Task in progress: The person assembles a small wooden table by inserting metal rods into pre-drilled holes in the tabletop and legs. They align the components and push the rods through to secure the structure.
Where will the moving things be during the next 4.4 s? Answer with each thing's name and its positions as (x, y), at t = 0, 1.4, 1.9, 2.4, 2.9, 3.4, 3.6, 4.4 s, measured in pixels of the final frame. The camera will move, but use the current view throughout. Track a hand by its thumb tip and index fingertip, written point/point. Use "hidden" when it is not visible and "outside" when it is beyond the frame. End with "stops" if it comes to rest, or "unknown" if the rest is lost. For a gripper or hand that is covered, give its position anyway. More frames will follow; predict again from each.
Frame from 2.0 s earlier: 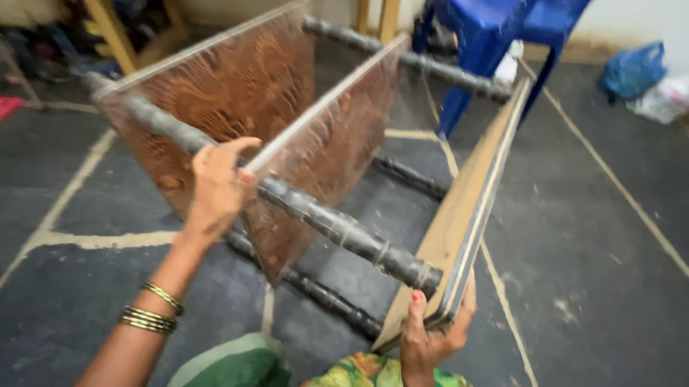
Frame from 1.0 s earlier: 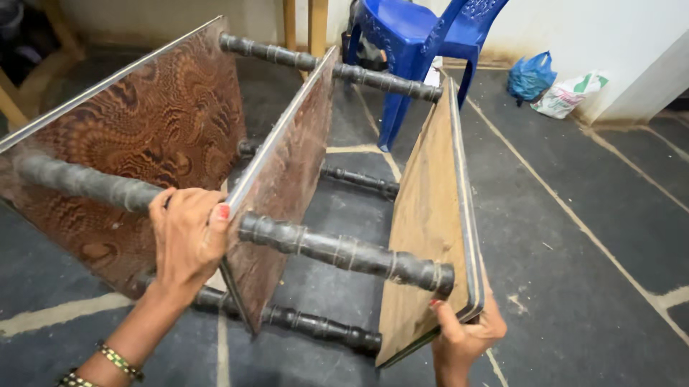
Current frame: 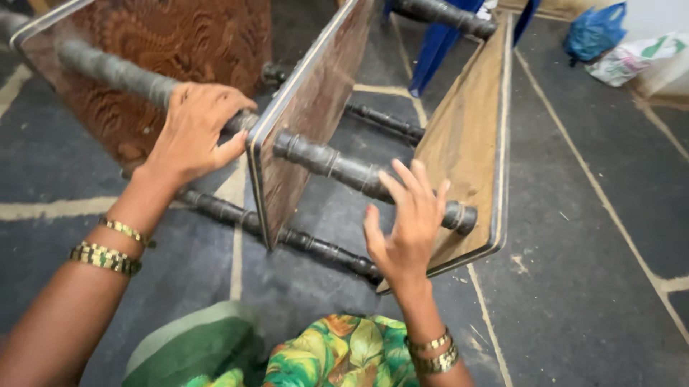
three-tier wooden table: (307, 124) (312, 127) (318, 117) (314, 114) (338, 114) (357, 100) (360, 113) (371, 103)
left hand: (246, 140)/(249, 109) (211, 162)/(211, 102) (221, 119)/(219, 105) (225, 127)/(223, 114) (264, 153)/(262, 143) (270, 179)/(270, 126) (228, 168)/(217, 111) (316, 180)/(312, 139)
right hand: (374, 208)/(382, 176) (355, 195)/(370, 179) (368, 191)/(384, 171) (377, 193)/(391, 173) (422, 194)/(434, 175) (455, 186)/(460, 158) (461, 180)/(471, 157) (441, 164)/(441, 144)

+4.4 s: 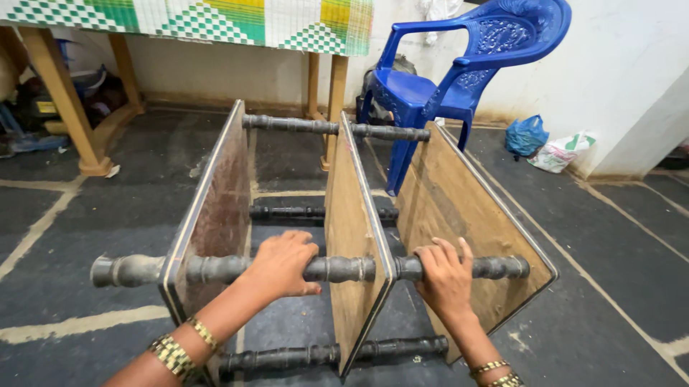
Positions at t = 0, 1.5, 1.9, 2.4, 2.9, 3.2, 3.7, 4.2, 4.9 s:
three-tier wooden table: (355, 226) (362, 239) (356, 238) (356, 237) (354, 235) (356, 235) (359, 240) (357, 235) (360, 231)
left hand: (316, 295)/(310, 259) (309, 282)/(316, 263) (259, 302)/(264, 258) (198, 311)/(170, 241) (207, 306)/(168, 270) (209, 303)/(170, 273) stops
right hand: (419, 268)/(416, 252) (423, 274)/(422, 264) (425, 276)/(425, 268) (375, 292)/(406, 256) (380, 280)/(408, 260) stops

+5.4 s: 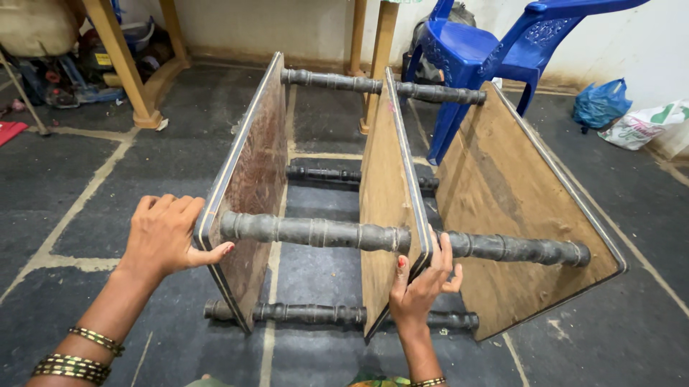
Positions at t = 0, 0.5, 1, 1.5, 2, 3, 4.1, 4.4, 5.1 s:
three-tier wooden table: (391, 199) (395, 205) (429, 190) (423, 193) (421, 186) (439, 203) (455, 182) (443, 174) (464, 189)
left hand: (232, 248)/(198, 215) (234, 258)/(204, 223) (318, 284)/(275, 251) (354, 327)/(311, 280) (308, 307)/(299, 299) (323, 320)/(301, 316) (401, 319)/(399, 320) (426, 334)/(430, 320) (384, 220)/(384, 177)
right hand: (402, 256)/(434, 239) (409, 257)/(439, 243) (483, 241)/(516, 229) (511, 243)/(539, 239) (453, 290)/(490, 275) (327, 336)/(331, 319) (414, 341)/(421, 303) (458, 364)/(461, 330) (489, 348)/(487, 325)

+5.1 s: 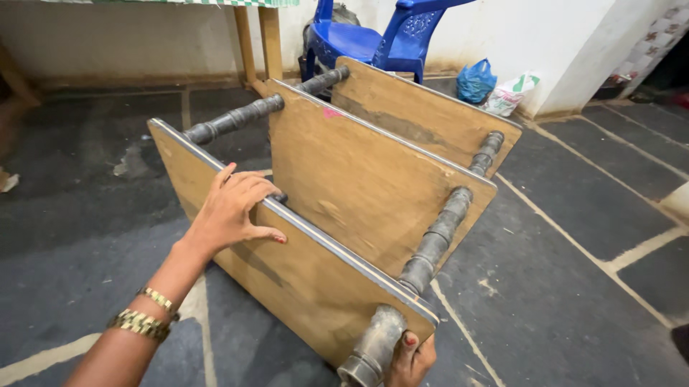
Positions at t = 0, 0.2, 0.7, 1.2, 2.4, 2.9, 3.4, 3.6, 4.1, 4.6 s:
three-tier wooden table: (361, 188) (362, 192) (355, 208) (356, 193) (363, 180) (372, 189) (373, 190) (375, 186) (380, 191) (376, 193)
left hand: (286, 239)/(276, 194) (285, 244)/(264, 201) (281, 249)/(256, 207) (284, 242)/(257, 201) (353, 243)/(324, 218) (291, 217)/(253, 193) (293, 215)/(257, 191) (296, 216)/(257, 192) (297, 222)/(259, 197) (283, 193)/(253, 192)
right hand: (414, 336)/(411, 311) (412, 334)/(411, 320) (406, 339)/(406, 323) (403, 324)/(400, 325) (509, 314)/(510, 296) (506, 311)/(511, 299) (486, 319)/(504, 319) (421, 345)/(461, 350) (350, 220)/(361, 226) (346, 225)/(362, 231)

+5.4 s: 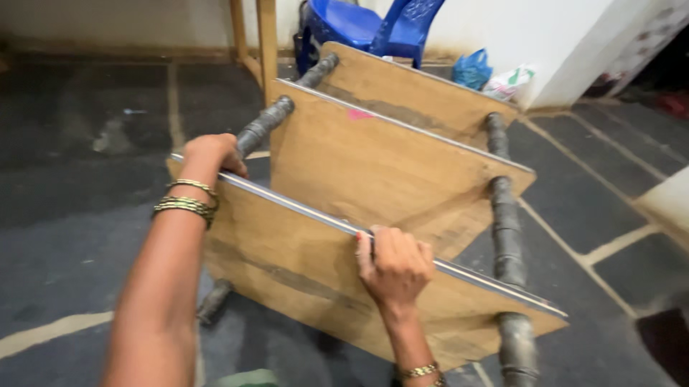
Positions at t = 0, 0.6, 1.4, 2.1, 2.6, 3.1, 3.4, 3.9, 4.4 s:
three-tier wooden table: (382, 188) (370, 195) (355, 194) (360, 195) (374, 187) (375, 192) (380, 190) stops
left hand: (244, 179)/(230, 164) (233, 187)/(224, 167) (228, 200)/(214, 182) (227, 204)/(220, 139) (278, 212)/(284, 169) (286, 218)/(288, 177) (293, 216)/(291, 177) (420, 359)/(436, 350) outside
right hand: (361, 230)/(374, 236) (367, 238)/(375, 245) (374, 247)/(381, 244) (475, 250)/(476, 262) (531, 230)/(526, 241) (528, 228)/(520, 237) (526, 231)/(517, 237) (526, 337)/(524, 329) outside

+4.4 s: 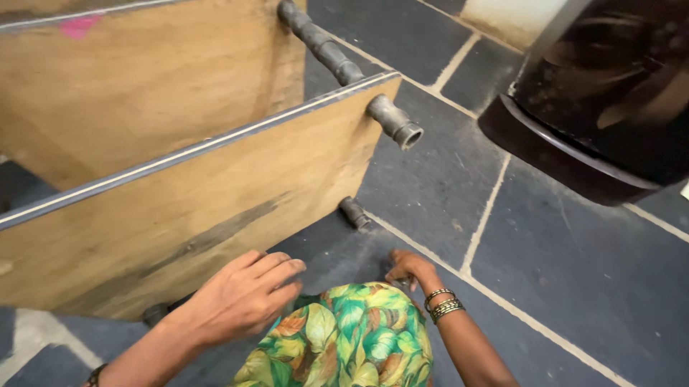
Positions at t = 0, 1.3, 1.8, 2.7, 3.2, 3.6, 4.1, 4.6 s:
three-tier wooden table: (162, 108) (160, 103) (132, 103) (126, 112) (152, 113) (147, 115) (152, 127) (152, 127)
short dark grey table leg: (402, 285) outside outside hidden hidden hidden hidden hidden
left hand: (278, 307)/(293, 287) (74, 199)/(12, 193) (3, 178)/outside outside outside outside stops
right hand: (391, 281)/(395, 263) (187, 308)/(186, 242) (84, 288)/(95, 230) outside/(43, 127) outside/(34, 120) outside/(2, 107) outside outside/(11, 112)

